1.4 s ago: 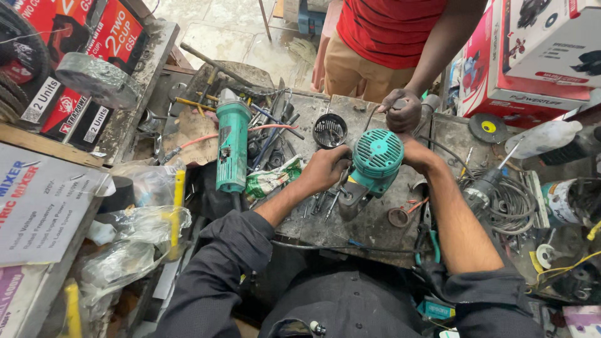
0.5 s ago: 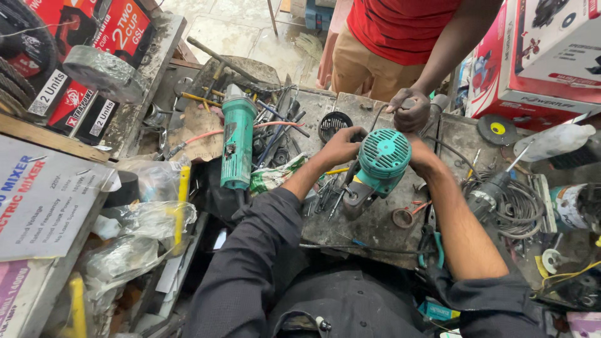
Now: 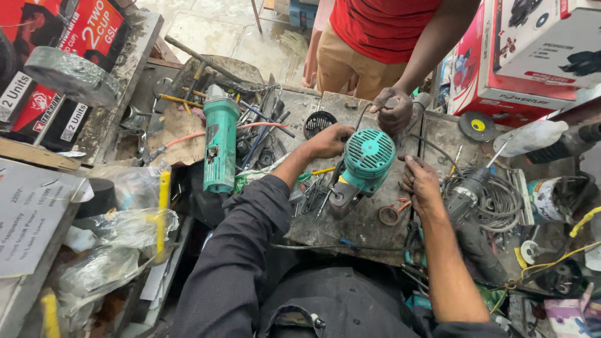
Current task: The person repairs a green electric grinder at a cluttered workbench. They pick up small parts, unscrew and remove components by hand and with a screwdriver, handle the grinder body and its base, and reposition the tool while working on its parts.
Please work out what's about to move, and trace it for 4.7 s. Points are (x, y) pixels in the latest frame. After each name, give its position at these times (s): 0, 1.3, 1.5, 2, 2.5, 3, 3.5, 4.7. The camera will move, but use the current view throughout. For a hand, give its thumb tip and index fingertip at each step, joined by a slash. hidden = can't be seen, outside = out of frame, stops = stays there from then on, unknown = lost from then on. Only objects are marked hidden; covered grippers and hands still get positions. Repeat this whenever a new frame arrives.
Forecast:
green and grey power tool with dark handle: (365, 167) (365, 166) (365, 166) (365, 166) (365, 166) (364, 166) (353, 157) (406, 162)
left hand: (361, 150)/(368, 143) (359, 91)/(366, 94) (322, 80)/(349, 87) (326, 114)/(330, 103) (314, 129)/(319, 121) (365, 182)/(347, 119) (358, 148)/(333, 115) (348, 179)/(378, 183)
right hand: (407, 153)/(398, 155) (442, 121)/(433, 102) (374, 97)/(371, 78) (404, 128)/(387, 111) (511, 262)/(509, 254) (473, 249)/(472, 243) (367, 203)/(359, 200) (471, 149)/(461, 152)

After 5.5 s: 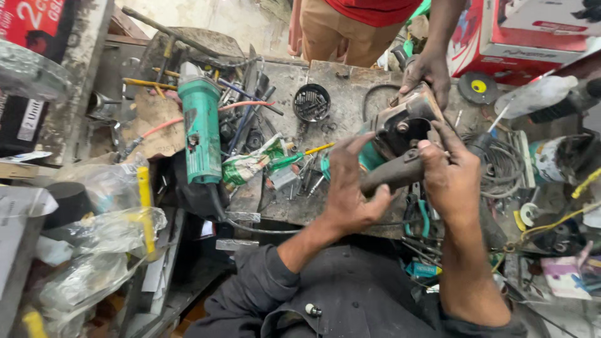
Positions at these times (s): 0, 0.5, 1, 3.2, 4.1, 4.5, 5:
green and grey power tool with dark handle: (394, 146) (385, 142) (377, 125) (364, 110) (375, 114) (384, 119) (383, 116)
L-shaped metal hex key: hidden hidden hidden hidden (431, 148) (413, 131) (418, 130)
left hand: (381, 189)/(367, 141) (387, 195)/(395, 140) (369, 149)/(368, 132) (374, 142)/(367, 124) (389, 142)/(380, 124) (407, 154)/(399, 129) (408, 150)/(400, 125)
right hand: (424, 143)/(434, 124) (387, 170)/(390, 143) (391, 155)/(377, 128) unknown

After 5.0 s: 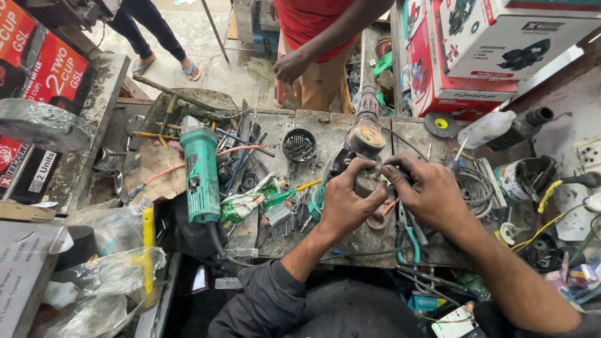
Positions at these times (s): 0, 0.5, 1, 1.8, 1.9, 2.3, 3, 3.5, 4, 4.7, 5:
L-shaped metal hex key: (390, 170) (395, 172) (390, 172) (381, 158) (377, 167) (394, 188) (392, 162) (391, 163) (381, 147) (385, 176) (369, 152)
left hand: (384, 187)/(374, 166) (388, 188)/(380, 170) (391, 188)/(381, 171) (392, 195)/(386, 180) (399, 201)/(393, 184) (401, 204)/(387, 191) (389, 187)/(381, 173) stops
right hand: (386, 173)/(389, 166) (389, 175)/(398, 167) (384, 175)/(392, 177) (377, 104)/(364, 132) (335, 116)/(341, 132) (394, 195)/(387, 188) (397, 153)/(398, 162) (396, 150)/(396, 159) (388, 153)/(392, 157) (389, 177)/(393, 182) (385, 151)/(384, 158)

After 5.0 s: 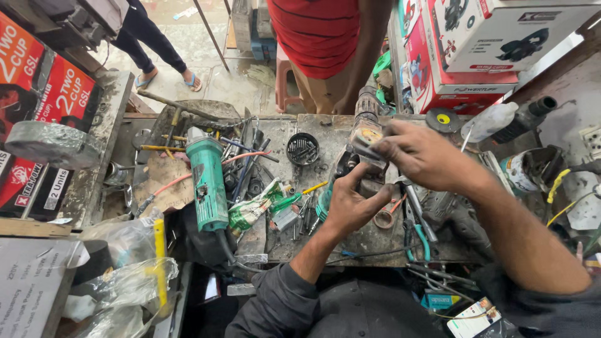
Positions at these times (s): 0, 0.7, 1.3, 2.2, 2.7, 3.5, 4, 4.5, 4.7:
L-shaped metal hex key: (369, 153) (384, 160) (396, 165) (396, 169) (393, 164) (399, 169) (416, 168) hidden hidden
left hand: (390, 189)/(384, 175) (393, 189)/(386, 173) (390, 186)/(383, 174) (393, 189)/(381, 164) (392, 187)/(378, 165) (395, 190)/(381, 166) (389, 186)/(374, 164) stops
right hand: (385, 151)/(385, 157) (372, 170)/(367, 171) (397, 175)/(412, 164) (392, 175)/(390, 164) (385, 177)/(384, 165) (390, 183)/(382, 172) (407, 175)/(404, 167) (365, 207)/(368, 202) (381, 198)/(387, 189)

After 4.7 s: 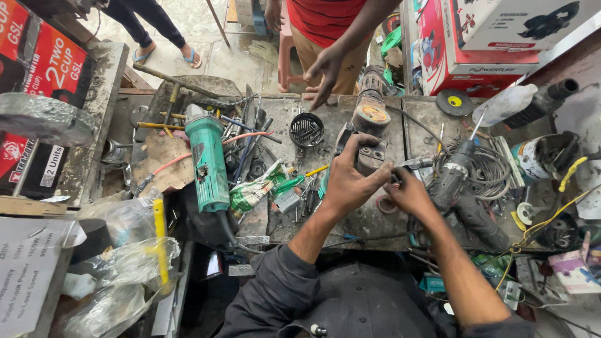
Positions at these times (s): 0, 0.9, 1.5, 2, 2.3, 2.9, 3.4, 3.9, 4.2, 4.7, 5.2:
green and grey power tool with dark handle: (363, 138) (366, 137) (369, 140) (368, 138) (369, 139) (367, 154) (373, 143) (367, 144) (371, 141) stops
L-shaped metal hex key: hidden (385, 146) (392, 145) (398, 143) (399, 137) (345, 130) (406, 151) (373, 118) (401, 154) hidden hidden
left hand: (390, 166)/(377, 146) (398, 164)/(383, 142) (405, 172)/(389, 147) (399, 168)/(393, 149) (407, 173)/(398, 151) (411, 190)/(399, 167) (409, 176)/(401, 159) (410, 176)/(397, 153) (412, 176)/(399, 152) (411, 177)/(398, 148) (412, 181)/(400, 154)
right hand: (384, 182)/(390, 172) (386, 145)/(389, 138) (387, 152)/(397, 149) (414, 110)/(399, 137) (400, 105)/(400, 130) (330, 139)/(338, 124) (418, 154)/(417, 154) (366, 133)/(378, 127) (410, 167)/(404, 171) (377, 135)/(401, 124) (396, 174)/(392, 166)

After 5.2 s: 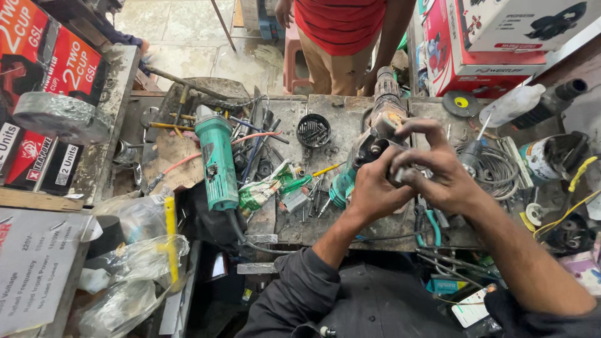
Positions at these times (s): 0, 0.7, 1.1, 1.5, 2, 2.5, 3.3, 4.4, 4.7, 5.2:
L-shaped metal hex key: hidden (398, 144) (413, 149) (384, 135) (406, 137) (403, 143) (405, 141) (408, 152) hidden hidden
left hand: (418, 182)/(406, 156) (427, 189)/(416, 163) (415, 179)/(404, 157) (412, 179)/(404, 156) (406, 170)/(396, 149) (407, 170)/(395, 148) (414, 178)/(405, 158) (417, 185)/(405, 163) (416, 187)/(405, 160) (419, 186)/(410, 157)
right hand: (402, 175)/(398, 167) (394, 135)/(386, 133) (428, 171)/(423, 160) (389, 129)/(372, 114) (417, 139)/(413, 120) (426, 151)/(405, 131) (414, 138)/(406, 123) (413, 149)/(405, 122) (422, 187)/(396, 152) (423, 171)/(399, 143)

